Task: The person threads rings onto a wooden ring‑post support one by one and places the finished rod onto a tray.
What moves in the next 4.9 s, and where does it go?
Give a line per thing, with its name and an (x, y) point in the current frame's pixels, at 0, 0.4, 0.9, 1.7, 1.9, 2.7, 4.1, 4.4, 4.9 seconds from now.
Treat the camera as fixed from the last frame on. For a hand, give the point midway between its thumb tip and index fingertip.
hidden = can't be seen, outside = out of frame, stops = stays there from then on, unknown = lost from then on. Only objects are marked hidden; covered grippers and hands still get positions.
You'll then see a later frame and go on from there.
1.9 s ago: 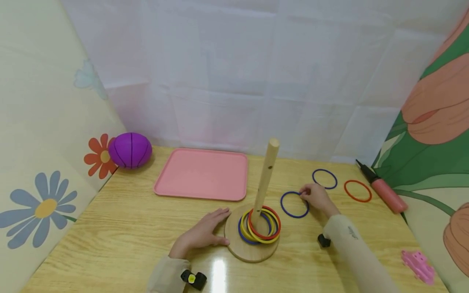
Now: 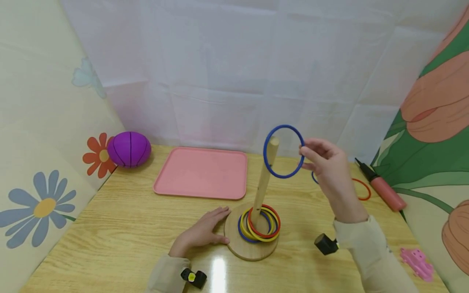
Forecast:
blue plastic ring: (284, 151) (276, 162) (269, 187) (262, 212) (262, 217) stops
blue plastic ring: (323, 177) (323, 177) (323, 177) (323, 177) (323, 177) (323, 177) (324, 177) (322, 179) (314, 189)
right hand: (285, 145) (278, 155) (267, 180) (260, 203) (259, 206) (266, 203) (314, 179) (312, 181) (305, 188)

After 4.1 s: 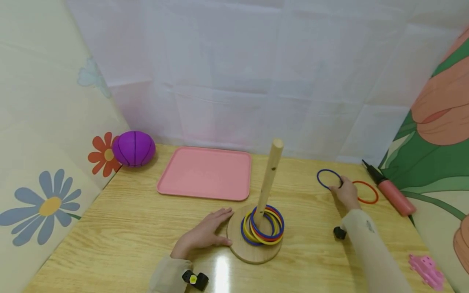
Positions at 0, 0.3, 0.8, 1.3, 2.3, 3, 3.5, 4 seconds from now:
blue plastic ring: (330, 179) (327, 181) (319, 191) (316, 201) (316, 203) (316, 207) (316, 204) (312, 187)
right hand: (319, 181) (317, 183) (309, 190) (306, 198) (306, 193) (307, 198) (309, 197) (308, 180)

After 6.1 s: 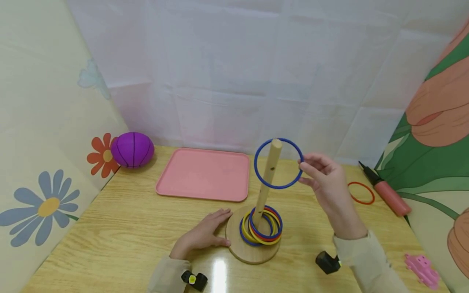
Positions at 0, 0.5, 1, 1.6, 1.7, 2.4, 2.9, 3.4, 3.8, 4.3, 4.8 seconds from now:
blue plastic ring: (279, 164) (275, 179) (269, 195) (265, 214) (265, 217) (266, 221) stops
red plastic ring: (361, 193) (361, 193) (361, 193) (361, 193) (361, 193) (361, 193) (361, 193) (361, 193) (361, 193) (361, 193) (350, 194)
right hand: (285, 160) (278, 175) (272, 191) (264, 207) (264, 208) (263, 212) (287, 195) (329, 184) (343, 187) (349, 193) (337, 194)

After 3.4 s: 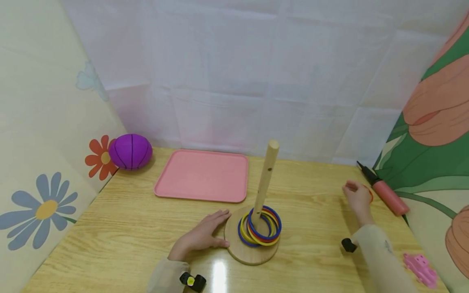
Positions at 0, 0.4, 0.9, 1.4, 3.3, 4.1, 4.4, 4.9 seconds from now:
red plastic ring: (359, 193) (359, 193) (359, 193) (348, 194) (313, 209) (296, 169) (299, 154) (285, 153)
right hand: (328, 184) (342, 187) (347, 193) (336, 194) (304, 199) (292, 162) (299, 150) (287, 150)

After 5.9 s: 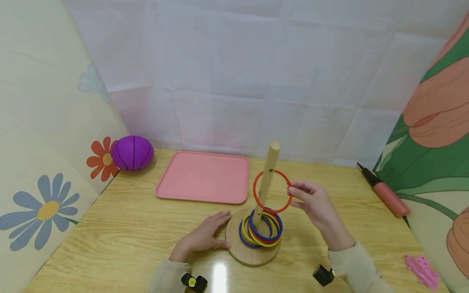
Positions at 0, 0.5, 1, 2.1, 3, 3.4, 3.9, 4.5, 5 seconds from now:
red plastic ring: (273, 191) (267, 211) (267, 220) (266, 223) (266, 223) (266, 223) (266, 223) (276, 226) (286, 217)
wooden ring post with stacked rings: (259, 211) (259, 211) (259, 211) (259, 211) (259, 211) (259, 211) (259, 211) (271, 213) (281, 204)
pink tray: (204, 177) (204, 177) (204, 177) (204, 177) (204, 177) (205, 177) (204, 178) (208, 183) (220, 191)
right hand: (273, 186) (265, 203) (263, 210) (257, 201) (242, 210) (242, 211) (241, 211) (253, 213) (264, 203)

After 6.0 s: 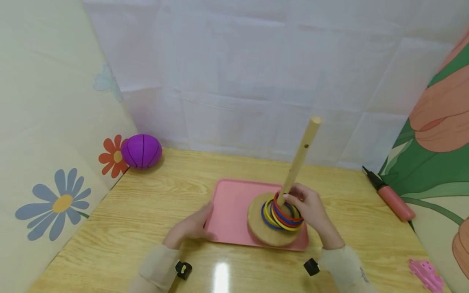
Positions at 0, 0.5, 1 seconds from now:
wooden ring post with stacked rings: (284, 193) (276, 192) (274, 195)
right hand: (267, 191) (259, 190) (257, 193)

